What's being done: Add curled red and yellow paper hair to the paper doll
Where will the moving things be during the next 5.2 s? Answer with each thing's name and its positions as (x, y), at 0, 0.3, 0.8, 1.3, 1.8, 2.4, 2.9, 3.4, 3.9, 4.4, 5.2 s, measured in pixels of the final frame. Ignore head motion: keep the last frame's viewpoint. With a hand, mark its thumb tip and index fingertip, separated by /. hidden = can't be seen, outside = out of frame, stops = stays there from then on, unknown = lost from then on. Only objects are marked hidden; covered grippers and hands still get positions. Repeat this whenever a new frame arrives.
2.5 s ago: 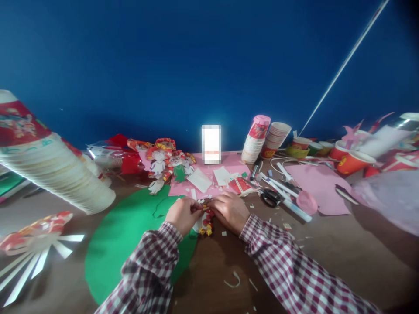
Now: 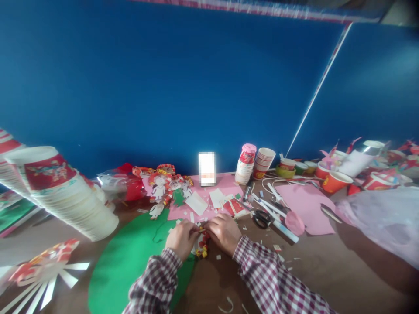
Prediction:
white paper doll with curled red and yellow hair: (200, 244) (198, 243) (199, 241) (201, 243) (202, 243) (202, 239) (199, 239) (200, 241) (198, 253) (199, 260) (202, 263)
thin wooden stick: hidden (245, 219) (245, 219) (247, 222) (247, 222) (247, 222) (247, 223) (248, 227) (248, 227) (245, 224) (244, 222)
left hand: (199, 231)/(198, 233) (197, 224)/(193, 214) (194, 225)/(189, 220) (197, 225)/(189, 218) (196, 225)/(190, 221) (195, 226)/(190, 215) (188, 224)/(182, 218) (190, 226)/(182, 224) (198, 226)/(196, 218) (202, 229)/(202, 223) (204, 225)/(201, 222)
right hand: (206, 230)/(206, 229) (206, 230)/(205, 228) (210, 227)/(208, 228) (214, 221)/(210, 222) (214, 222)/(210, 222) (214, 222)/(209, 222) (214, 222)/(209, 222) (213, 222)/(209, 222) (215, 219)/(209, 216) (213, 223)/(205, 219) (212, 224)/(205, 221)

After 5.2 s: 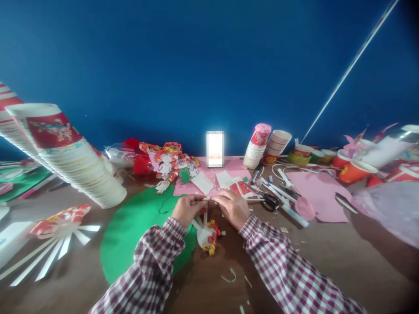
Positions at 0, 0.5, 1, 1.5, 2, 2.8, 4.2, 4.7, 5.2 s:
left hand: (210, 201)/(207, 199) (210, 201)/(207, 200) (212, 204)/(209, 203) (213, 203)/(210, 204) (212, 203)/(209, 209) (210, 203)/(211, 202) (209, 200)/(208, 207) stops

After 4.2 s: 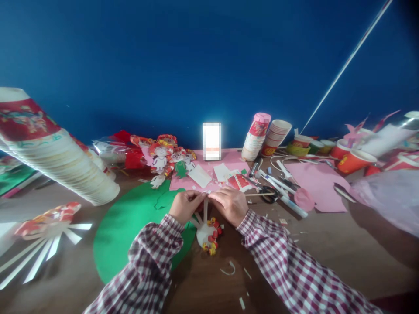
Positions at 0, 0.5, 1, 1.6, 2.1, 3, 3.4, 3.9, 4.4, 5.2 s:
left hand: (206, 194)/(206, 201) (207, 196)/(206, 205) (207, 197)/(206, 203) (207, 198)/(207, 202) (207, 201)/(208, 199) (209, 200)/(208, 204) (207, 200)/(207, 204) (207, 200)/(207, 201) (206, 200)/(206, 203) (206, 198)/(204, 209)

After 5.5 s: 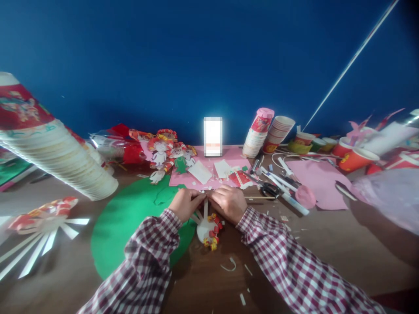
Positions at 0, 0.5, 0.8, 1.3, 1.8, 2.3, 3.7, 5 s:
left hand: (207, 195)/(203, 206) (207, 194)/(203, 207) (207, 195)/(203, 207) (206, 196)/(205, 204) (205, 197)/(207, 199) (204, 200)/(207, 199) (205, 198)/(206, 203) (206, 198)/(208, 197)

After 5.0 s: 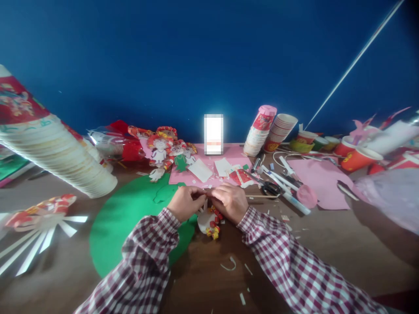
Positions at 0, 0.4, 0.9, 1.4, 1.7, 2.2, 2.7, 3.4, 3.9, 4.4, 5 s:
left hand: (206, 197)/(208, 196) (207, 195)/(209, 194) (205, 196)/(208, 198) (204, 198)/(208, 196) (205, 199)/(209, 196) (207, 198)/(212, 195) (206, 200)/(209, 202) (203, 197)/(205, 203) stops

